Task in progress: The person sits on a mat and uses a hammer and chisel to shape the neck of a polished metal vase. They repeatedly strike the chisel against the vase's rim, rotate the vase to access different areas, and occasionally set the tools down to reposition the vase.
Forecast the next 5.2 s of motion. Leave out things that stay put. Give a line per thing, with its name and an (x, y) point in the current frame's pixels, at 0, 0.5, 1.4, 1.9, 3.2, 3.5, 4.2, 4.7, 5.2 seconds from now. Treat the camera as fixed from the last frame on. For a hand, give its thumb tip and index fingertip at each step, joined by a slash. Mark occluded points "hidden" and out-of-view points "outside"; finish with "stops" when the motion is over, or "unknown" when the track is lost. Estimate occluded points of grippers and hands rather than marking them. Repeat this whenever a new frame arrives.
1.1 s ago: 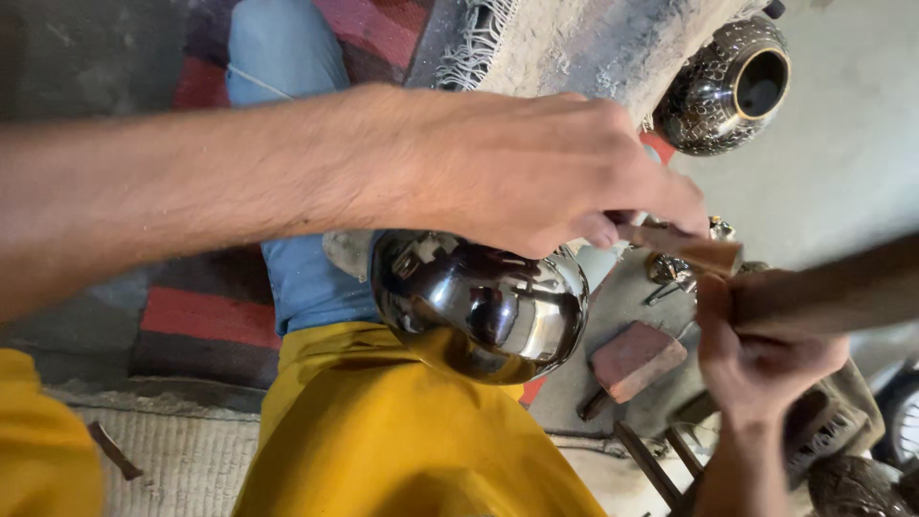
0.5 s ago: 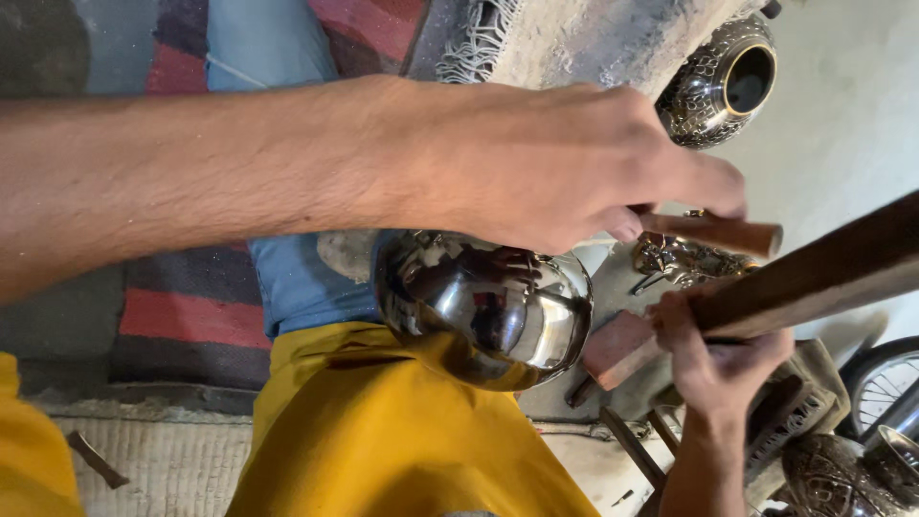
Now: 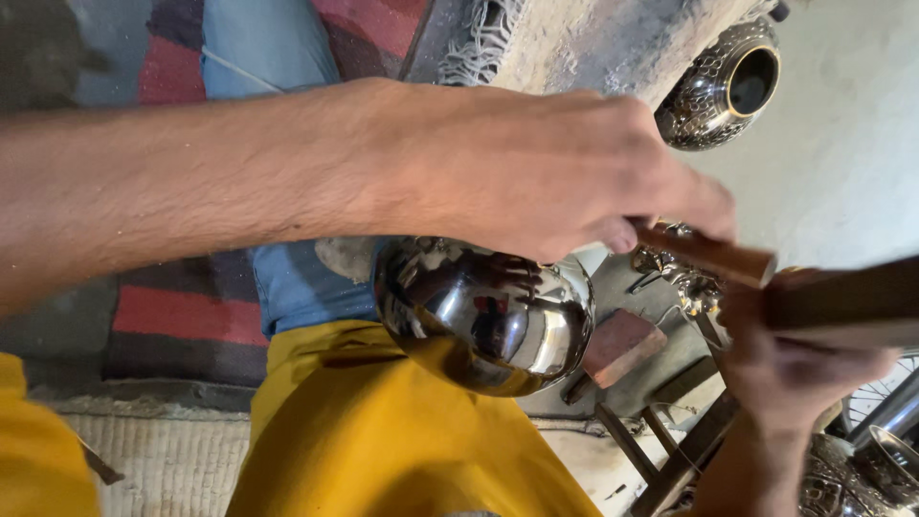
wooden-handled chisel: (695, 250) (652, 145) (671, 204) (655, 280) (653, 166) (608, 124) (643, 173) (641, 281) (657, 232)
wooden mallet stick: (854, 304) (866, 138) (880, 201) (859, 366) outside (724, 52) (803, 112) (913, 420) outside
left hand: (633, 246)/(708, 239) (608, 195)/(670, 137) (613, 225)/(703, 199) (591, 269)/(672, 281) (588, 207)/(668, 160) (590, 175)/(631, 106) (587, 208)/(652, 153) (588, 250)/(667, 275) (599, 247)/(710, 223)
right hand: (760, 282)/(786, 282) (791, 179)/(807, 199) (776, 227)/(811, 240) (743, 317)/(777, 321) (806, 249)/(844, 241) (808, 168)/(845, 137) (796, 246)/(821, 242) (761, 352)/(772, 364) (813, 350)/(849, 340)

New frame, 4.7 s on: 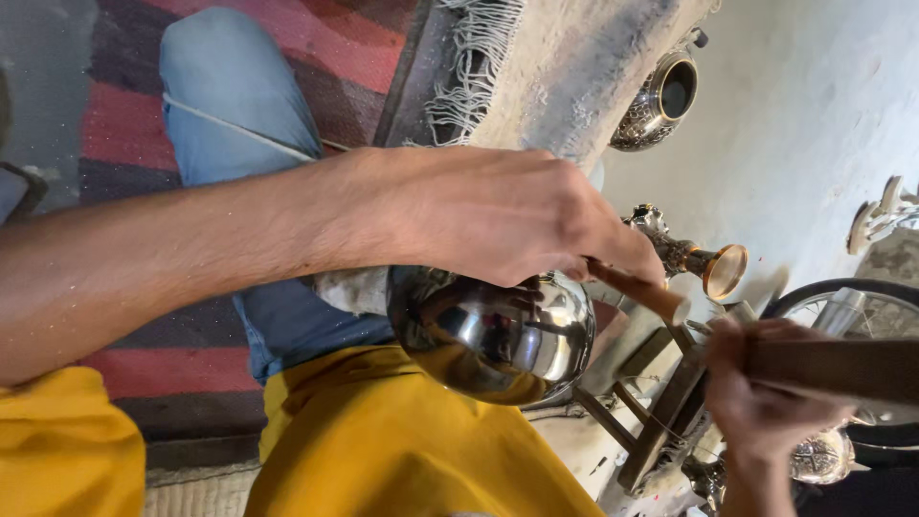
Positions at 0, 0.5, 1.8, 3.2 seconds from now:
wooden-handled chisel: (632, 287) (646, 247) (579, 161) (596, 246)
wooden mallet stick: (840, 368) (854, 283) (764, 97) (712, 250)
left hand: (582, 264)/(653, 280) (593, 261)/(693, 239) (559, 201)/(596, 140) (559, 249)/(639, 245)
right hand: (720, 328)/(729, 337) (762, 322)/(787, 310) (760, 174)/(775, 140) (751, 281)/(770, 283)

